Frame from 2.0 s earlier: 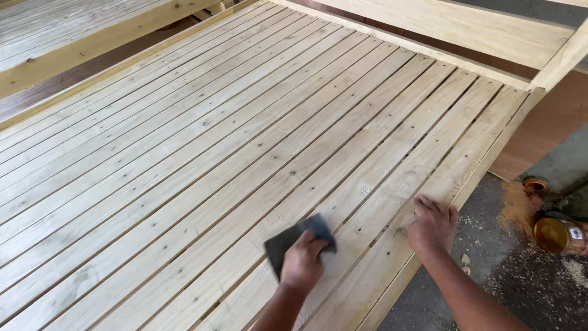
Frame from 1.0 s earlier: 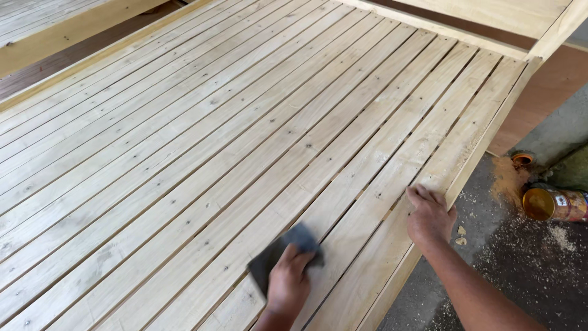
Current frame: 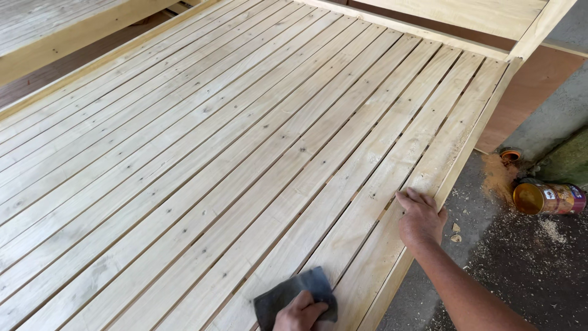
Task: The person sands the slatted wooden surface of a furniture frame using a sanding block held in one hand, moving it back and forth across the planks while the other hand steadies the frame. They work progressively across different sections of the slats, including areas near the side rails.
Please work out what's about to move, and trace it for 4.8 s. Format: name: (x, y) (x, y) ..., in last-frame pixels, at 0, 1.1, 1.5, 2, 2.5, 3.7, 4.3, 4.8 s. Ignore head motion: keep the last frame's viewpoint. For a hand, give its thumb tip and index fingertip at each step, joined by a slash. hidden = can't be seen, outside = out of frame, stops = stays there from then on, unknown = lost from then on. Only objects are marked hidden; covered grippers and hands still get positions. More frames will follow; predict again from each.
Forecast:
dark gray sandpaper pad: (295, 300) (307, 288) (336, 250) (326, 260) (323, 250) (348, 214) stops
left hand: (321, 312)/(326, 303) (326, 299)/(334, 282) (358, 265)/(362, 254) (346, 274)/(352, 260) (341, 263)/(351, 248) (365, 219)/(371, 207) (365, 226)/(373, 211) (366, 220)/(376, 204)
right hand: (410, 215)/(400, 193) (409, 216)/(398, 192) (410, 215)/(399, 194) (405, 219)/(396, 197) (409, 198)/(403, 176) (423, 171)/(412, 153) stops

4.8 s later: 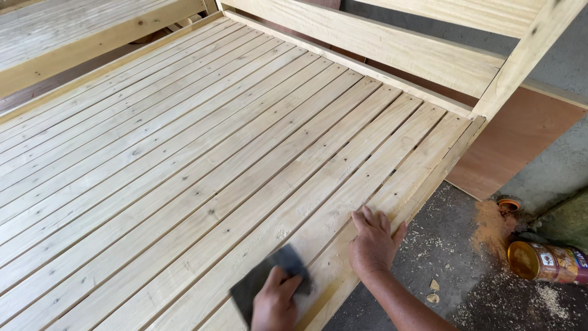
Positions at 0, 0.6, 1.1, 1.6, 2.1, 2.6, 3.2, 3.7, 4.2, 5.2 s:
dark gray sandpaper pad: (269, 283) (292, 258) (334, 215) (342, 208) (322, 232) (314, 244) (319, 243) (342, 218) (364, 193) (374, 180)
left hand: (289, 293)/(303, 274) (310, 268)/(321, 253) (354, 221)/(357, 214) (362, 215)/(369, 206) (338, 241)/(350, 227) (340, 251)/(342, 243) (333, 251)/(344, 242) (358, 226)/(368, 214) (377, 202)/(385, 193) (393, 189)/(398, 180)
right hand: (365, 235)/(357, 212) (365, 238)/(370, 202) (366, 236)/(379, 203) (385, 211)/(389, 183) (398, 199)/(397, 174) (413, 188)/(409, 164) (416, 182)/(412, 160) (423, 180)/(411, 163) (421, 178)/(410, 162) (420, 181)/(425, 149)

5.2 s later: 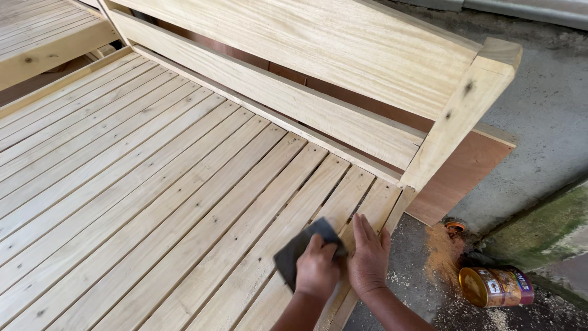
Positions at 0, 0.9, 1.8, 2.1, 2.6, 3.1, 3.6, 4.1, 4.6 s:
dark gray sandpaper pad: (309, 252) (327, 228) (320, 237) (344, 200) (344, 200) (340, 201) (329, 219) (324, 227) (328, 221)
left hand: (330, 261)/(335, 249) (347, 237)/(350, 231) (338, 247)/(343, 233) (368, 201)/(368, 198) (370, 200)/(367, 198) (366, 203)/(364, 203) (348, 225)/(353, 218) (343, 233)/(348, 224) (347, 230)/(352, 221)
right hand: (359, 248)/(360, 212) (365, 230)/(370, 207) (382, 212)/(380, 178) (380, 209)/(379, 176) (381, 207)/(378, 175) (384, 207)/(380, 173) (384, 206)/(377, 176) (383, 206)/(378, 176) (381, 201)/(373, 178)

